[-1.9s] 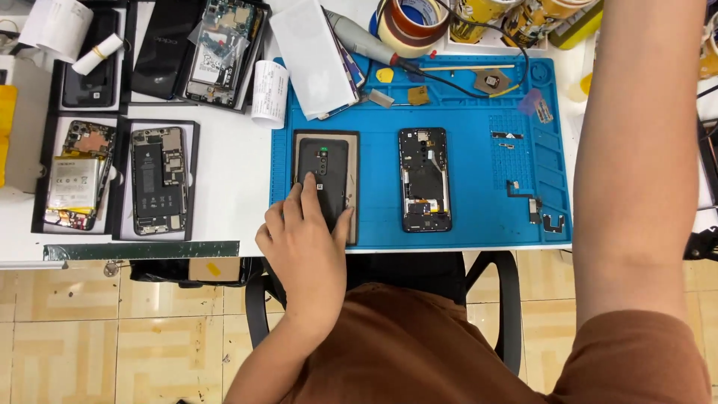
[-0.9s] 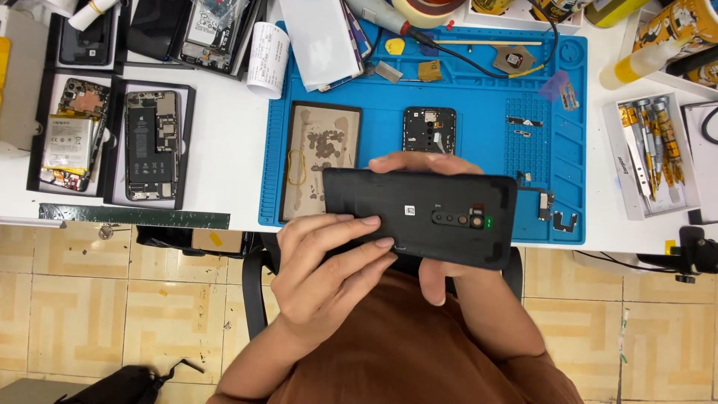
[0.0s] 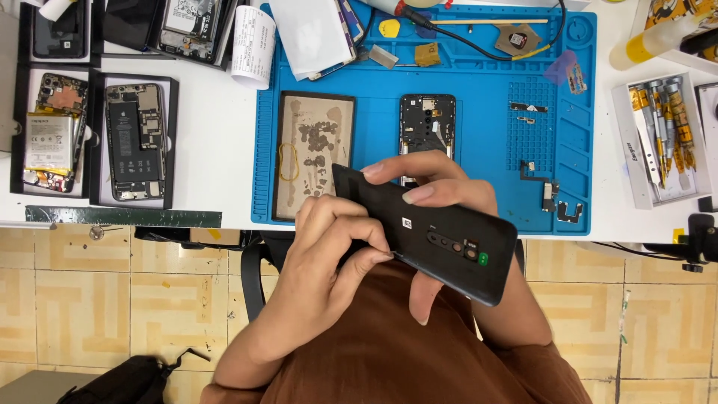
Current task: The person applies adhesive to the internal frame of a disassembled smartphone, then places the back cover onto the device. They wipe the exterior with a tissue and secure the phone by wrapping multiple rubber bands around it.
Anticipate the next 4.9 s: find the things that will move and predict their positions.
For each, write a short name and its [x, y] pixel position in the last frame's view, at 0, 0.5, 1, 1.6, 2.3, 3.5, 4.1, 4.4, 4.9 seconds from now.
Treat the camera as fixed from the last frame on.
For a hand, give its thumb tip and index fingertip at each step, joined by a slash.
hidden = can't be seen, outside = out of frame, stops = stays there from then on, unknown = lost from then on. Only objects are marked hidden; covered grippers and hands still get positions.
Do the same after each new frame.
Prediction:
blue-purple phone back cover: [424, 232] [409, 230] [425, 207] [622, 181] [506, 132] [426, 107] [426, 120] [431, 133] [441, 153]
shallow cardboard box lid: [314, 155] [314, 155] [314, 155] [317, 158] [238, 166] stops
left hand: [381, 247]/[384, 247] [374, 263]/[383, 268] [211, 237]/[188, 258] [284, 163]/[264, 161] [293, 137]/[284, 126] [413, 138]/[408, 102] [420, 147]/[416, 107] [418, 160]/[423, 111] [441, 112]/[418, 94]
right hand: [423, 324]/[414, 196] [438, 319]/[406, 182] [474, 219]/[412, 150] [649, 197]/[596, 132] [480, 160]/[523, 113] [405, 136]/[436, 93] [427, 143]/[436, 102] [431, 153]/[443, 108] [412, 187]/[476, 149]

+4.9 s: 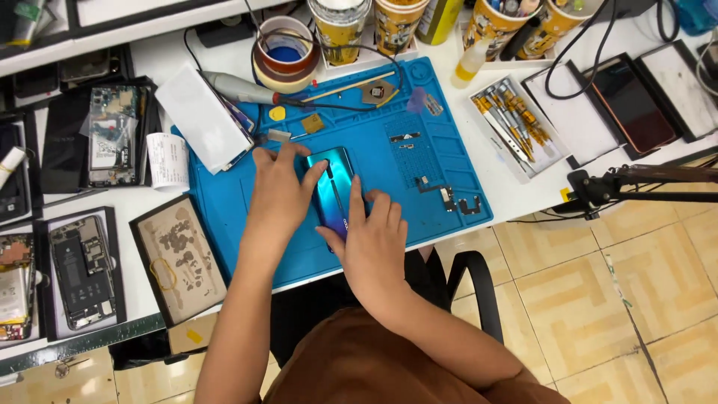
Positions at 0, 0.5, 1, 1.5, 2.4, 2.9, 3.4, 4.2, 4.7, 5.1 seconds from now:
blue-purple phone back cover: [334, 193] [331, 205] [285, 205] [271, 210] [258, 215] [240, 223] [247, 228] [258, 214] [247, 213] [250, 212]
smartphone body: [334, 193] [331, 202] [295, 198] [290, 204] [273, 211] [262, 220] [270, 225] [282, 212] [275, 206] [282, 203]
white tissue: hidden hidden outside outside hidden hidden hidden [274, 299] [290, 269] [277, 260]
left hand: [323, 163]/[304, 155] [320, 173]/[291, 160] [276, 218]/[285, 207] [257, 223]/[271, 203] [252, 226]/[254, 197] [236, 228]/[247, 217] [242, 231]/[255, 206] [248, 218]/[263, 194] [215, 217]/[265, 196] [179, 247]/[261, 203]
right hand: [319, 227]/[356, 181] [322, 230]/[356, 173] outside outside outside unknown

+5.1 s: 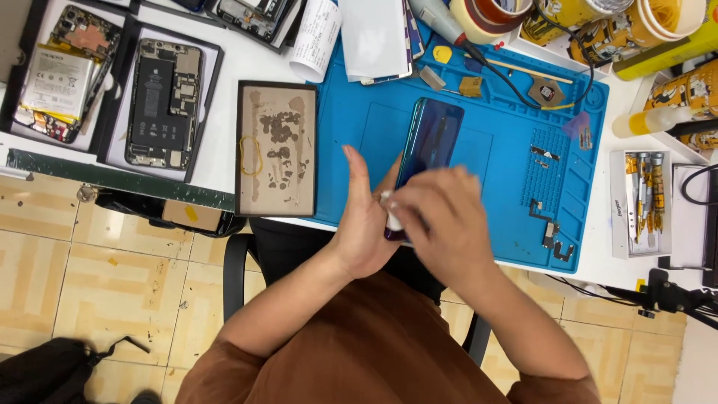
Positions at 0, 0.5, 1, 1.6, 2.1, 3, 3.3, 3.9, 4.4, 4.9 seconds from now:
blue-purple phone back cover: [426, 157] [430, 178] [431, 196] [462, 211] [473, 219] [526, 282] [550, 313] [530, 309] [459, 316] [486, 292]
smartphone body: [426, 157] [430, 178] [431, 196] [463, 206] [474, 213] [526, 282] [550, 313] [530, 309] [459, 316] [486, 292]
white tissue: [390, 210] [405, 169] [493, 148] [440, 168] stops
bunch of yellow rubber bands: hidden hidden hidden hidden hidden hidden hidden outside [388, 143] [391, 145]
left hand: [344, 154]/[427, 150] [421, 195]/[433, 170] [433, 206]/[453, 191] [464, 232]/[475, 193] [470, 221]/[466, 194] outside outside outside [424, 171]/[430, 169] outside
right hand: [394, 202]/[393, 199] [423, 149]/[422, 149] [541, 127]/[528, 142] [490, 214]/[493, 200] [479, 226]/[491, 217] [552, 272]/[534, 263] [576, 302]/[558, 296] [554, 300]/[539, 289] [486, 315]/[494, 263] [520, 290]/[525, 245]

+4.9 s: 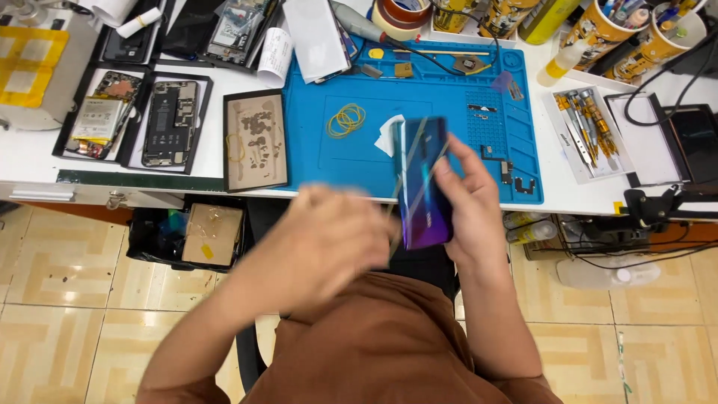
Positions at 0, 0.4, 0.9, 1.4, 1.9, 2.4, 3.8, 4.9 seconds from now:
blue-purple phone back cover: [423, 182] [500, 206] [458, 252] [451, 242] [523, 200] [408, 249] [424, 282] [418, 253]
smartphone body: [423, 182] [500, 206] [458, 252] [451, 242] [523, 200] [408, 249] [424, 282] [418, 249]
yellow rubber band: [413, 180] [502, 192] [456, 239] [448, 228] [527, 188] [399, 244] [414, 287] hidden
yellow rubber band: [438, 160] [438, 160] [447, 161] [471, 191] [514, 208] [414, 272] [436, 302] hidden
yellow rubber band: hidden hidden hidden hidden hidden [352, 103] [400, 259] [416, 247]
left hand: [384, 252]/[381, 254] [410, 196]/[408, 181] [444, 150]/[439, 151] [453, 192]/[460, 181] [409, 240]/[422, 221] [350, 88]/[346, 94] [412, 227]/[415, 253] [391, 253]/[395, 231]
right hand: [442, 165]/[443, 136] [534, 206]/[505, 170] [447, 250]/[449, 224] [447, 232]/[444, 206] [581, 194]/[526, 160] [418, 235]/[409, 198] [423, 256]/[413, 244] [435, 250]/[439, 219]

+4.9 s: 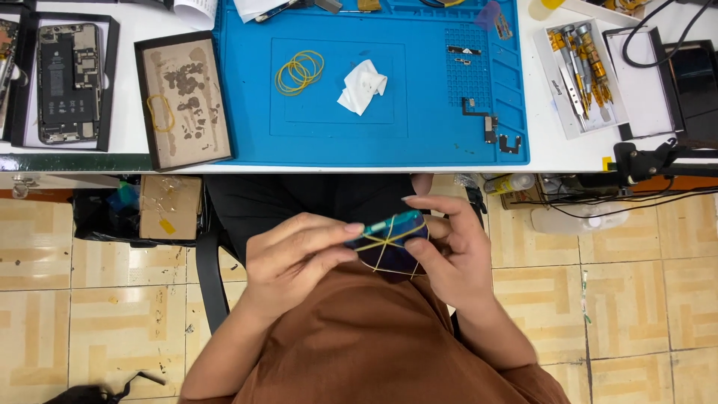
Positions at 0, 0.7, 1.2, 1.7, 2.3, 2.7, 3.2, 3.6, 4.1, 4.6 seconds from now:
blue-purple phone back cover: [390, 244] [415, 215] [405, 254] [396, 272] [429, 207] [393, 299] [397, 235] [395, 233] [385, 288] [400, 255]
smartphone body: [390, 239] [415, 212] [405, 252] [396, 270] [429, 207] [393, 299] [397, 235] [395, 233] [385, 288] [400, 255]
yellow rubber band: [388, 237] [391, 201] [372, 247] [365, 271] [409, 174] [349, 299] [375, 220] [383, 220] [343, 276] [402, 305]
yellow rubber band: hidden [299, 75] [415, 208] [394, 241] [392, 224] [375, 297] [388, 233] [406, 234] [365, 283] [400, 278]
left hand: [357, 249]/[360, 224] [287, 69]/[284, 76] [399, 212]/[405, 210] [388, 228]/[389, 213] [386, 264]/[374, 272] [369, 197]/[377, 254] [374, 255]/[362, 249] [359, 245]/[330, 200] [304, 103]/[289, 87] [278, 62]/[272, 65]
right hand: [411, 235]/[416, 197] [426, 231]/[424, 206] [413, 264]/[425, 192] [410, 272]/[397, 251] [445, 185]/[425, 177] [388, 275]/[370, 263] [418, 238]/[418, 206] [426, 242]/[421, 217] [403, 298]/[376, 248] [417, 233]/[398, 203]

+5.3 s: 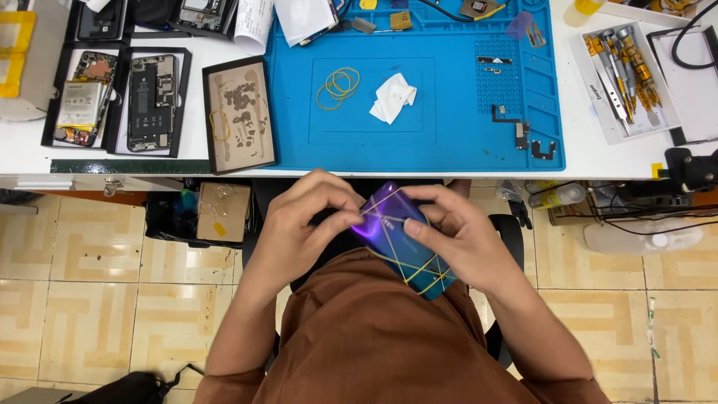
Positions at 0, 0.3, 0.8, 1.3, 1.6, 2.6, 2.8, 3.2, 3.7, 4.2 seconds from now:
blue-purple phone back cover: [404, 240] [437, 293] [429, 239] [413, 249] [412, 250] [416, 307] [431, 292] [438, 210] [417, 224] [406, 232]
smartphone body: [404, 240] [437, 293] [429, 239] [413, 249] [412, 250] [416, 307] [431, 292] [438, 210] [417, 224] [406, 232]
yellow rubber band: [379, 203] [377, 275] [417, 213] [392, 220] [388, 238] hidden hidden hidden hidden hidden
yellow rubber band: hidden hidden hidden [328, 95] [344, 113] [408, 297] [419, 290] [437, 213] [418, 226] [408, 233]
left hand: [362, 218]/[361, 220] [343, 209]/[342, 254] [348, 182]/[347, 157] [313, 80]/[309, 90] [345, 109]/[332, 96] [387, 201]/[399, 265] [411, 251]/[432, 258] [400, 249]/[385, 222] [390, 236]/[387, 234] [361, 223]/[352, 199]
right hand: [409, 225]/[400, 187] [429, 264]/[403, 242] [442, 220]/[437, 182] [425, 238]/[413, 218] [426, 241]/[424, 178] [415, 282]/[407, 275] [423, 269]/[413, 264] [461, 205]/[458, 188] [443, 219]/[442, 205] [426, 226]/[424, 187]

